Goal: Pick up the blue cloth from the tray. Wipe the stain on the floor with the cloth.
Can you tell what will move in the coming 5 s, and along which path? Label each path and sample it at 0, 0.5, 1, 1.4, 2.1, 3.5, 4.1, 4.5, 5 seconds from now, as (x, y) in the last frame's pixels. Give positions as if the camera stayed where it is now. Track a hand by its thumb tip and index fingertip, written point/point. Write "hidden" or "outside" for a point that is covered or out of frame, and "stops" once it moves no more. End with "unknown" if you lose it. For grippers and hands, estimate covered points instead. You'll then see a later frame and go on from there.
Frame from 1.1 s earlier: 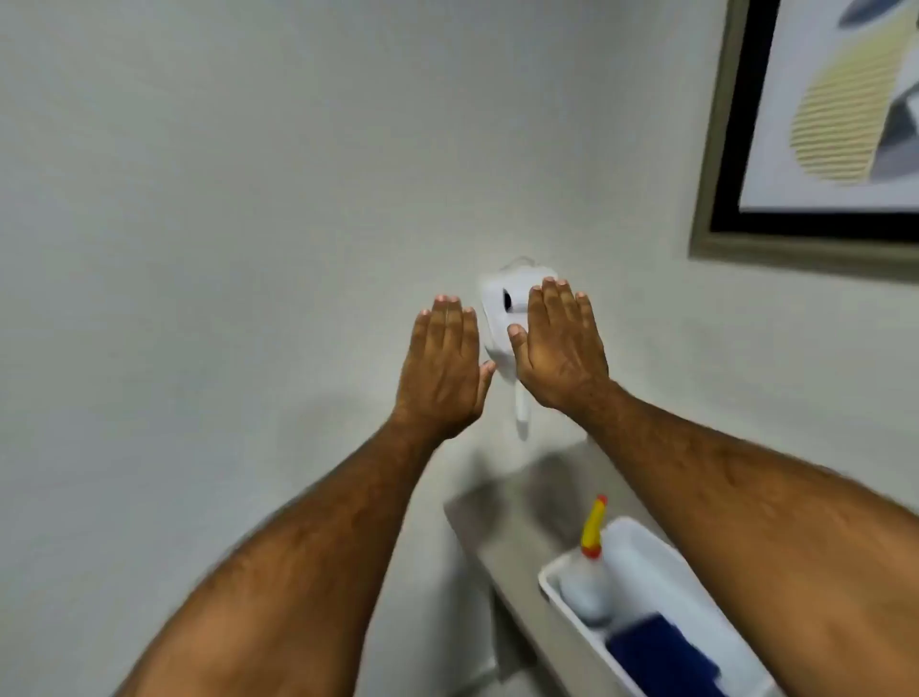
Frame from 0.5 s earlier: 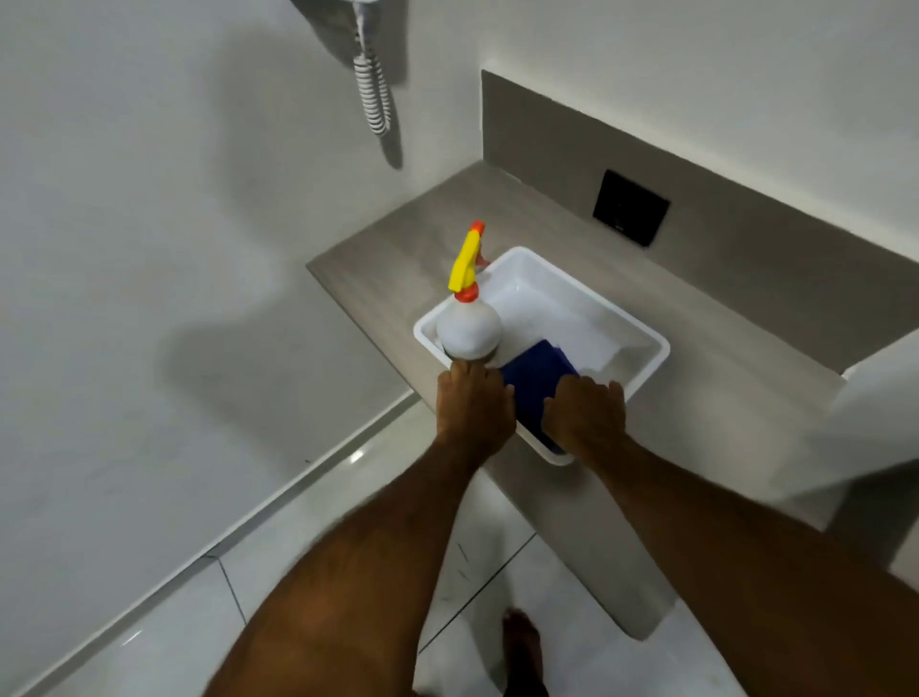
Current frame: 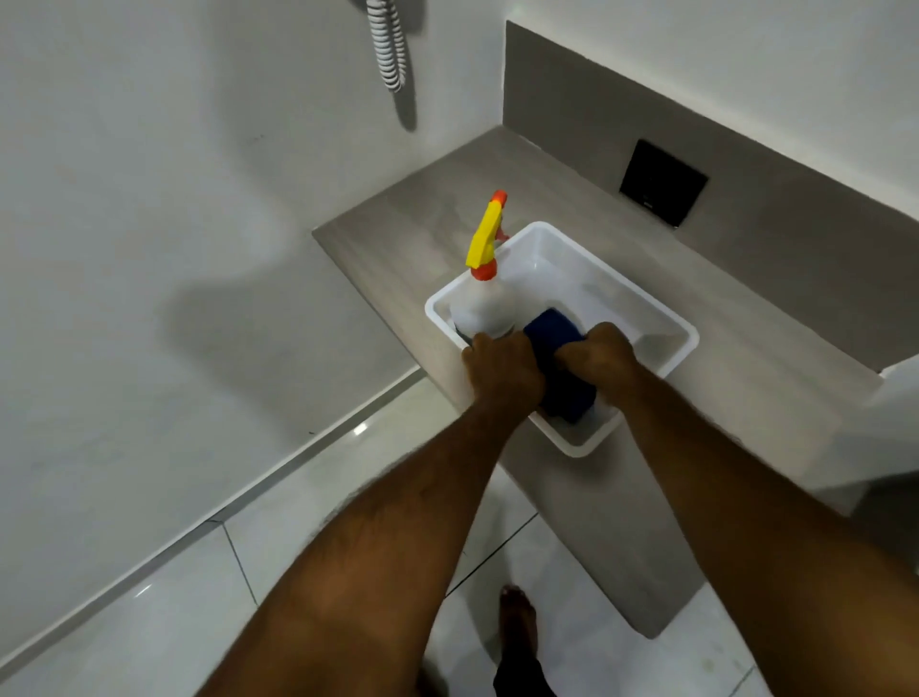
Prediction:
blue cloth: (560, 365) (391, 474) (446, 533) (455, 543) (423, 518) (454, 500) (458, 534) (450, 504) (402, 587)
left hand: (534, 365)/(524, 361) (355, 474)/(348, 447) (394, 586)/(367, 560) (408, 604)/(367, 559) (407, 602)/(367, 558) (409, 599)/(365, 559) (409, 599)/(366, 559) (409, 600)/(366, 559) (381, 585)/(357, 568)
right hand: (556, 361)/(577, 351) (391, 469)/(403, 449) (453, 535)/(451, 526) (451, 557)/(459, 538) (420, 531)/(410, 512) (453, 503)/(454, 479) (453, 546)/(458, 519) (440, 526)/(447, 490) (409, 591)/(403, 570)

